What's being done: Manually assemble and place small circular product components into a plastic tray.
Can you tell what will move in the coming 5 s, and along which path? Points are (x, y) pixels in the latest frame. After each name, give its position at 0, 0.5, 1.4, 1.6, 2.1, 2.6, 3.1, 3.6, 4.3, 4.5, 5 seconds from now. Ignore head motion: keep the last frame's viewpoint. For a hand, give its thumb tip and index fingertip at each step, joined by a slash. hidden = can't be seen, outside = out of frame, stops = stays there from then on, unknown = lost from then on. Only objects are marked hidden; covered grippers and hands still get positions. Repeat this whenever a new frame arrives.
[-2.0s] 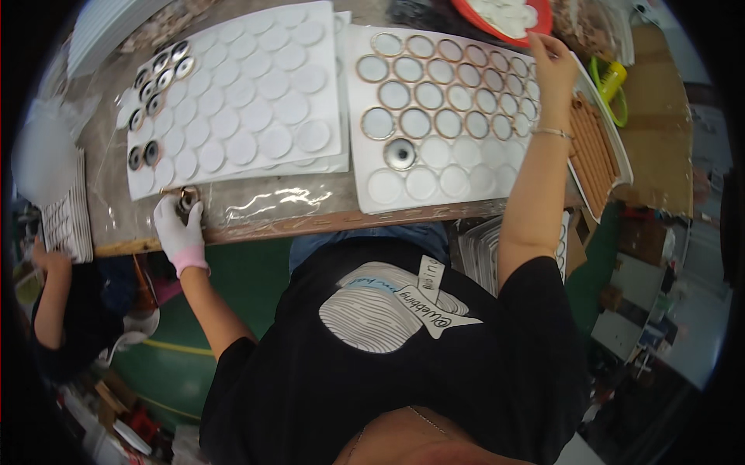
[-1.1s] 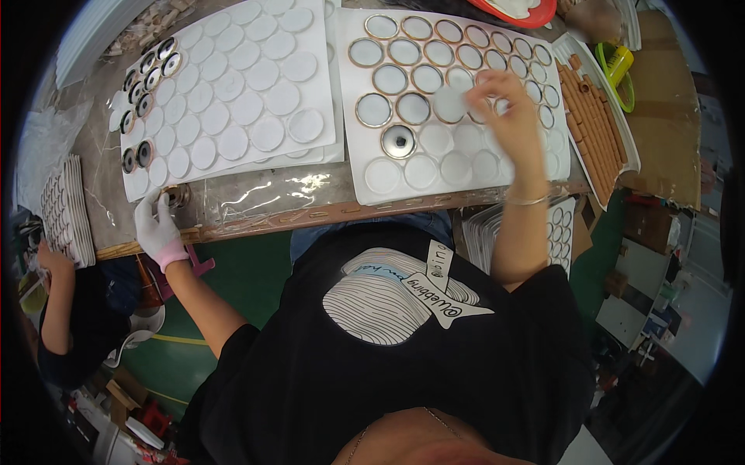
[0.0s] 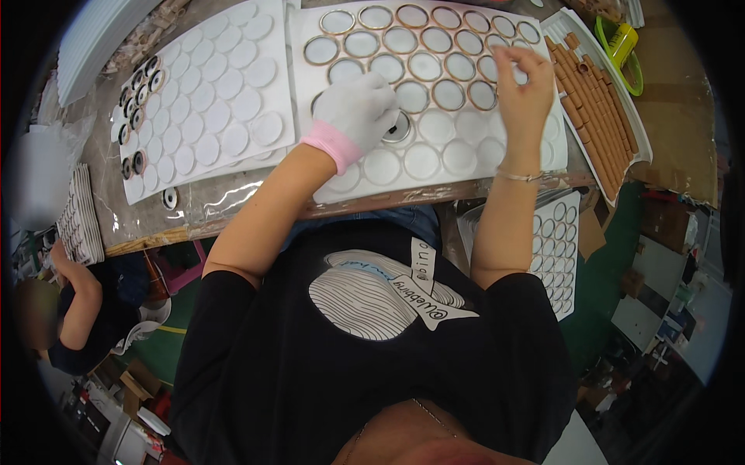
rose-gold metal cap: (170, 199) (170, 199) (175, 200) (249, 155) (315, 157) (438, 125) stops
rose-gold metal cap: (138, 163) (138, 163) (138, 163) (138, 163) (138, 163) (138, 163) (138, 163) (141, 163) (343, 100) (349, 104) (409, 118)
white round liner disc: hidden hidden hidden hidden hidden hidden hidden (488, 71) (436, 126) stops
left hand: (395, 114)/(392, 110) (393, 139)/(406, 116) (165, 196)/(167, 195) (238, 146)/(236, 141) (304, 143)/(301, 136) (435, 105)/(430, 104) (292, 100)/(285, 79) (145, 171)/(143, 170) (329, 121)/(328, 112) (337, 126)/(335, 115) (385, 131)/(388, 124)
right hand: (495, 55)/(501, 50) outside (410, 134)/(415, 123) (399, 144)/(403, 128) (386, 154)/(396, 128) (521, 90)/(525, 91) outside (496, 62)/(496, 57) (423, 150)/(443, 125) (420, 149)/(440, 121) (412, 159)/(436, 133)

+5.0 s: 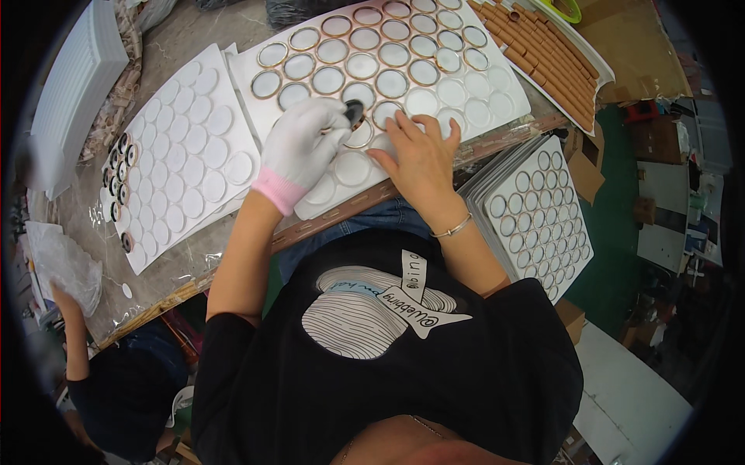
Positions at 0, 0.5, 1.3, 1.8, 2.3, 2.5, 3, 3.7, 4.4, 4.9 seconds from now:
rose-gold metal cap: (353, 114) (418, 100) stops
rose-gold metal cap: (127, 242) (127, 242) (132, 238) (118, 210) (316, 123) (349, 127) (415, 139) (448, 94) stops
white round liner disc: hidden hidden hidden (436, 87) (419, 103) (419, 104) (413, 106) stops
white round liner disc: hidden hidden hidden hidden hidden hidden (438, 120) (494, 103) (442, 97) (444, 95)
left hand: (339, 135)/(339, 128) (411, 111)/(418, 110) (140, 241)/(131, 248) (126, 222)/(125, 220) (306, 152)/(299, 143) (405, 164)/(415, 144) (397, 154)/(397, 140) (438, 103)/(445, 99) (431, 87)/(444, 59) (449, 77)/(451, 66)
right hand: (376, 154)/(390, 122) (458, 51)/(460, 42) outside (448, 76)/(454, 76) (425, 96)/(440, 98) (424, 98)/(440, 100) (455, 115)/(455, 111) (503, 103)/(506, 106) (444, 92)/(457, 90) (427, 119)/(443, 95)

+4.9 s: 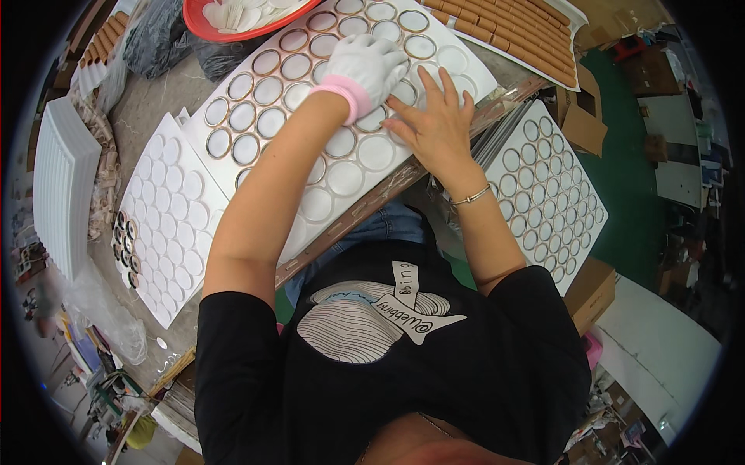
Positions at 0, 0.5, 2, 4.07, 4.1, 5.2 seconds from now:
rose-gold metal cap: hidden hidden hidden (240, 88) (292, 70) (419, 56)
white round liner disc: hidden hidden (476, 54) (428, 75) stops
left hand: (401, 73)/(401, 60) (365, 92)/(371, 64) (418, 87)/(432, 81) (234, 122)/(233, 109) (286, 96)/(287, 81) (136, 244)/(123, 246)
right hand: (386, 126)/(399, 95) (401, 93)/(410, 84) (489, 59)/(491, 57) (429, 87)/(436, 77) (420, 91)/(429, 79) outside

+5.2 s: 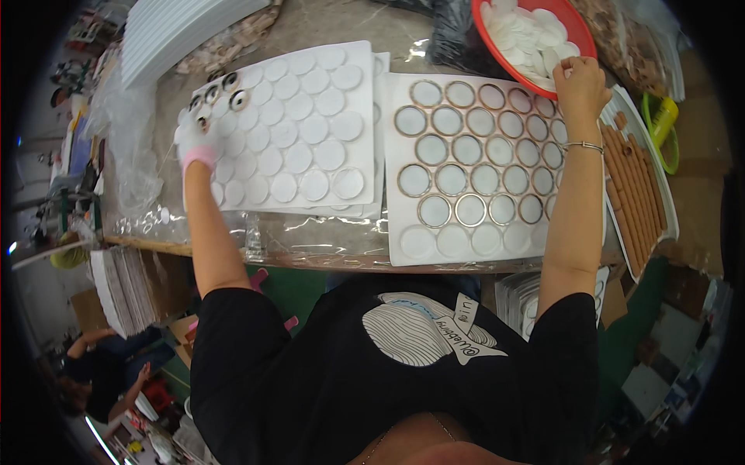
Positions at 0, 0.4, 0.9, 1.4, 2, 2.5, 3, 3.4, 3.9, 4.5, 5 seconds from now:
rose-gold metal cap: (579, 188) (592, 204) stops
rose-gold metal cap: (203, 152) (196, 150) (580, 238) (591, 230) (588, 229) stops
rose-gold metal cap: (240, 100) (240, 100) (240, 100) (240, 100) (240, 100) (442, 130) (563, 229) stops
rose-gold metal cap: (231, 81) (231, 81) (231, 81) (231, 81) (231, 81) (231, 81) (231, 81) (231, 81) (213, 95) (228, 81) (531, 237)
white round liner disc: hidden (609, 195) (590, 204) stops
white round liner disc: hidden hidden hidden hidden (563, 74) (583, 227) stops
white round liner disc: hidden hidden hidden hidden hidden hidden hidden hidden hidden (602, 142) (559, 227)
left hand: (217, 118)/(201, 108) (201, 155)/(195, 156) (549, 232)/(557, 229) (561, 240)/(576, 240) (234, 113)/(226, 99) (415, 142)/(424, 132) (543, 229)/(549, 227) (308, 66)/(286, 36) (237, 113)/(221, 103) (233, 90)/(226, 91) (508, 240)/(516, 238)
right hand: (556, 64)/(560, 66) (612, 193)/(612, 197) (584, 200)/(586, 198) (586, 196)/(588, 199) (573, 76)/(574, 73) (586, 228)/(588, 228) (575, 227)/(582, 225) (588, 177)/(592, 178) (543, 68)/(551, 67) (610, 145)/(614, 147) (558, 226)/(565, 226)

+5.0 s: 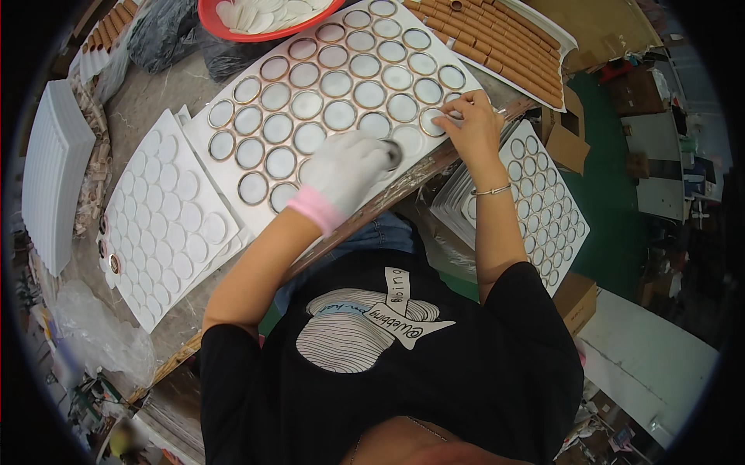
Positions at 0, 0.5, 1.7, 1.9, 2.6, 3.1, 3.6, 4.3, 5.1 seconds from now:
rose-gold metal cap: (390, 153) (402, 141) stops
rose-gold metal cap: (115, 264) (115, 264) (109, 240) (249, 173) (378, 162) stops
rose-gold metal cap: hidden hidden hidden hidden hidden (100, 252) (103, 239) (128, 192) (341, 189)
white round liner disc: hidden hidden (423, 59) (423, 59) (423, 59) (423, 59) (435, 61) (376, 161) (371, 166)
left hand: (379, 172)/(382, 165) (367, 159)/(386, 142) (100, 243)/(99, 237) (239, 155)/(251, 152) (372, 201)/(380, 177) (116, 189)/(97, 184) (107, 234)/(104, 234) (133, 207)/(132, 198) (192, 176)/(191, 158)
right hand: (437, 121)/(445, 117) (423, 147)/(427, 128) outside outside (408, 152)/(409, 138) (392, 164)/(403, 137) (442, 59)/(458, 57) (385, 157)/(391, 152) (359, 125)/(357, 114)

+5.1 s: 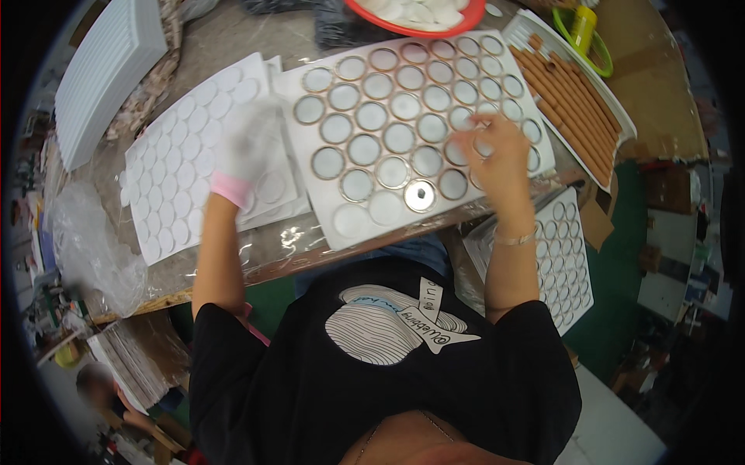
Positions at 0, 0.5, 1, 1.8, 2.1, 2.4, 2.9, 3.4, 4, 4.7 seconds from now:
rose-gold metal cap: hidden (149, 122) (236, 118) (393, 205) stops
rose-gold metal cap: hidden hidden hidden hidden hidden hidden hidden hidden (121, 111) (359, 218)
white round liner disc: hidden hidden hidden hidden hidden (447, 159) (437, 196) (444, 204) (435, 206) hidden
red bowl of white discs: (414, 9) (435, 4) (440, 43) (418, 54) (423, 42) stops
left hand: (272, 124)/(279, 106) (150, 128)/(146, 120) (226, 140)/(226, 131) (387, 256)/(411, 216) (379, 251)/(398, 212) (178, 120)/(156, 104) (150, 121)/(143, 120) (149, 119)/(135, 124) (121, 119)/(116, 116) (345, 240)/(354, 231)
right hand: (455, 146)/(456, 136) (471, 52)/(471, 44) (452, 44)/(458, 36) (435, 36)/(444, 33) (457, 36)/(467, 36) (458, 158)/(462, 153) (434, 207)/(435, 191) (432, 225)/(446, 200) (449, 60)/(458, 58) (403, 202)/(406, 195)

